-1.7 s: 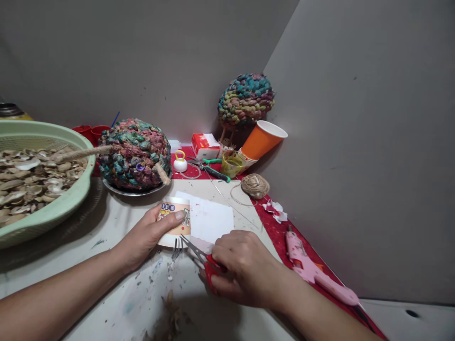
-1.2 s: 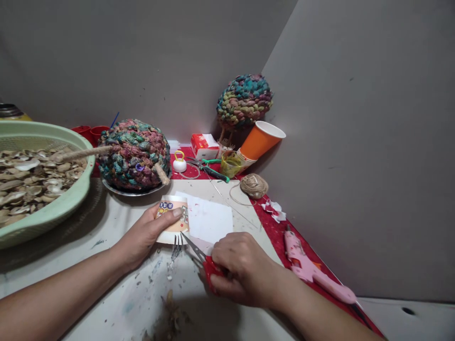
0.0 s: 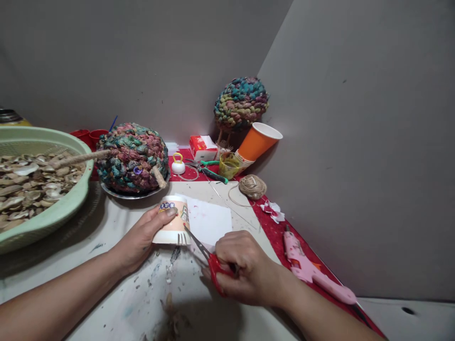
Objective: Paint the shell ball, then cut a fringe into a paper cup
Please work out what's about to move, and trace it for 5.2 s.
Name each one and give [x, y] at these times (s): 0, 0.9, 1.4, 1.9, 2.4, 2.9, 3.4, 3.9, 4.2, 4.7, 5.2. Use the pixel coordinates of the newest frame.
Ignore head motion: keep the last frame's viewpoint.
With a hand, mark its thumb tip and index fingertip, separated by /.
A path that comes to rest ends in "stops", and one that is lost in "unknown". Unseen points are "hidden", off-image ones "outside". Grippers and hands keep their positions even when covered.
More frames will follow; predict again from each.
red-handled scissors: [210, 259] [216, 259] [214, 261] [215, 259] [215, 260] [215, 259] [215, 260] [215, 261] [216, 261] [216, 264] [215, 266]
left hand: [179, 208]/[187, 211] [167, 210]/[174, 196] [173, 208]/[175, 200] [176, 209]/[178, 201] [177, 210]/[179, 201] [176, 209]/[176, 194] [178, 210]/[177, 196] [178, 212]/[178, 198] stops
right hand: [212, 268]/[236, 276] [209, 291]/[231, 284] [207, 296]/[233, 286] [208, 287]/[230, 290] [208, 286]/[234, 289] [209, 281]/[238, 284] [209, 283]/[234, 288] [209, 286]/[233, 289] [211, 283]/[237, 288] [209, 292]/[237, 290] [210, 296]/[233, 291]

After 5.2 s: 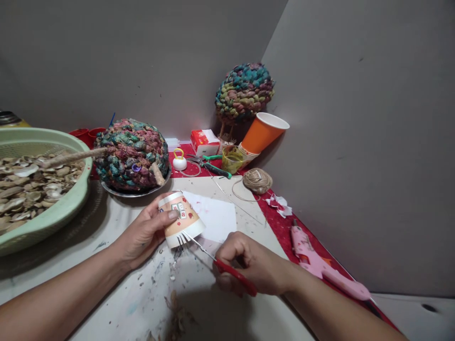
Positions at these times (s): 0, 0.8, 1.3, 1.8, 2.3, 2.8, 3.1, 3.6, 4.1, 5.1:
small patterned paper cup: [181, 219] [175, 211] [176, 213] [176, 213] [177, 215] [179, 219] [176, 214] [177, 214] [179, 217] [182, 221]
left hand: [180, 212]/[181, 196] [173, 204]/[175, 193] [175, 205]/[177, 192] [175, 205]/[177, 193] [175, 208]/[178, 193] [178, 212]/[178, 193] [176, 208]/[176, 191] [178, 208]/[178, 189] [180, 213]/[177, 192] [182, 218]/[179, 193]
right hand: [213, 296]/[238, 289] [220, 294]/[244, 286] [218, 294]/[244, 286] [219, 287]/[247, 286] [220, 286]/[245, 286] [220, 287]/[246, 288] [226, 290]/[247, 290] [226, 288]/[245, 290] [224, 287]/[246, 290] [228, 289]/[252, 293]

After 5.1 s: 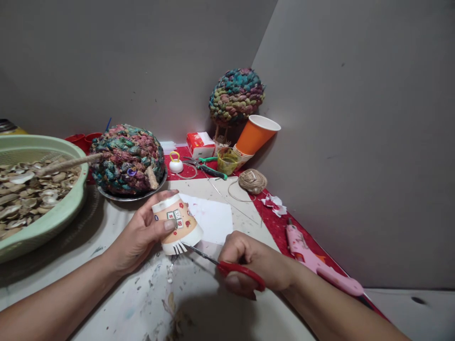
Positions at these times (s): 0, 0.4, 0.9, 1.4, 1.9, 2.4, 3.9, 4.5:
small patterned paper cup: [177, 224] [177, 227] [167, 221] [164, 222] [168, 228] [168, 228] [168, 226] [168, 219]
red-handled scissors: [222, 266] [222, 269] [211, 272] [207, 265] [205, 265] [205, 265] [214, 257] [215, 268]
left hand: [176, 221]/[174, 196] [178, 221]/[178, 198] [171, 207]/[175, 200] [173, 209]/[173, 201] [179, 215]/[178, 206] [180, 215]/[178, 207] [175, 208]/[178, 207] [163, 206]/[168, 198]
right hand: [222, 290]/[246, 292] [225, 295]/[242, 294] [211, 288]/[237, 282] [211, 272]/[230, 275] [215, 272]/[224, 276] [216, 271]/[224, 274] [211, 270]/[240, 274] [208, 299]/[238, 282]

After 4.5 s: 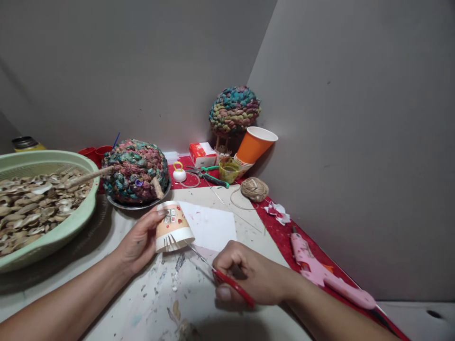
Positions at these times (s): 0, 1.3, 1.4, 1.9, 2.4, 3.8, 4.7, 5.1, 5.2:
small patterned paper cup: [173, 226] [183, 217] [185, 213] [196, 224] [200, 231] [181, 225] [177, 227] stops
red-handled scissors: [219, 275] [235, 245] [237, 238] [245, 224] [241, 225] [216, 265] [224, 269] stops
left hand: [169, 214]/[173, 206] [165, 212]/[175, 207] [167, 212]/[175, 209] [186, 242]/[192, 219] [199, 260]/[198, 228] [168, 217]/[174, 209] stops
right hand: [212, 305]/[242, 289] [243, 264]/[239, 280] [245, 253]/[240, 272] [255, 230]/[239, 254] [251, 237]/[235, 260] [217, 287]/[230, 296] [225, 296]/[238, 302] stops

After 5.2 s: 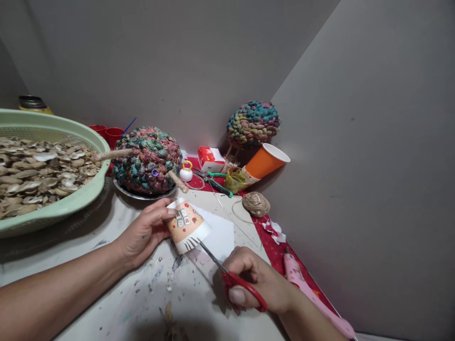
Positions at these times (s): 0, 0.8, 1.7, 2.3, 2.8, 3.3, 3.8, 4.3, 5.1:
left hand: [178, 212]/[183, 203] [180, 214]/[185, 205] [180, 213]/[182, 204] [183, 215]/[185, 205] [186, 219]/[184, 206] [188, 219]/[186, 205] [187, 214]/[186, 203] [182, 210]/[184, 198] [182, 210]/[183, 197]
right hand: [231, 304]/[236, 311] [231, 303]/[235, 311] [231, 299]/[246, 300] [230, 301]/[246, 301] [229, 307]/[239, 311] [226, 310]/[241, 311] [223, 310]/[236, 310] [229, 305]/[233, 306] [222, 308]/[235, 308]

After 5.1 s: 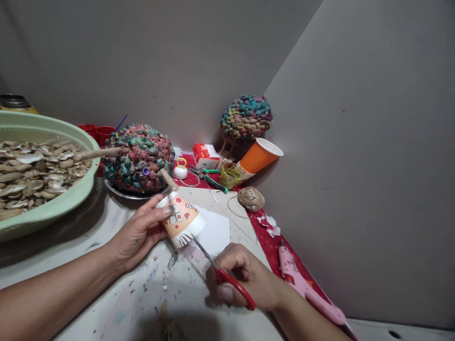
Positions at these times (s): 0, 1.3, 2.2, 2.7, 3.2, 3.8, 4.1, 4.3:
small patterned paper cup: [181, 220] [182, 219] [183, 222] [184, 224] [185, 227] [185, 233] [185, 234] [181, 234]
red-handled scissors: [218, 271] [221, 269] [222, 275] [222, 277] [222, 280] [225, 281] [225, 283] [229, 290]
left hand: [175, 209]/[176, 195] [175, 208]/[178, 195] [178, 212]/[179, 197] [181, 215]/[183, 199] [183, 221]/[186, 200] [185, 225]/[187, 203] [186, 226]/[187, 204] [185, 222]/[186, 205]
right hand: [215, 305]/[230, 303] [218, 296]/[239, 292] [220, 304]/[245, 297] [220, 307]/[242, 303] [223, 313]/[246, 304] [234, 309]/[246, 310] [234, 311]/[247, 309] [242, 322]/[247, 314]

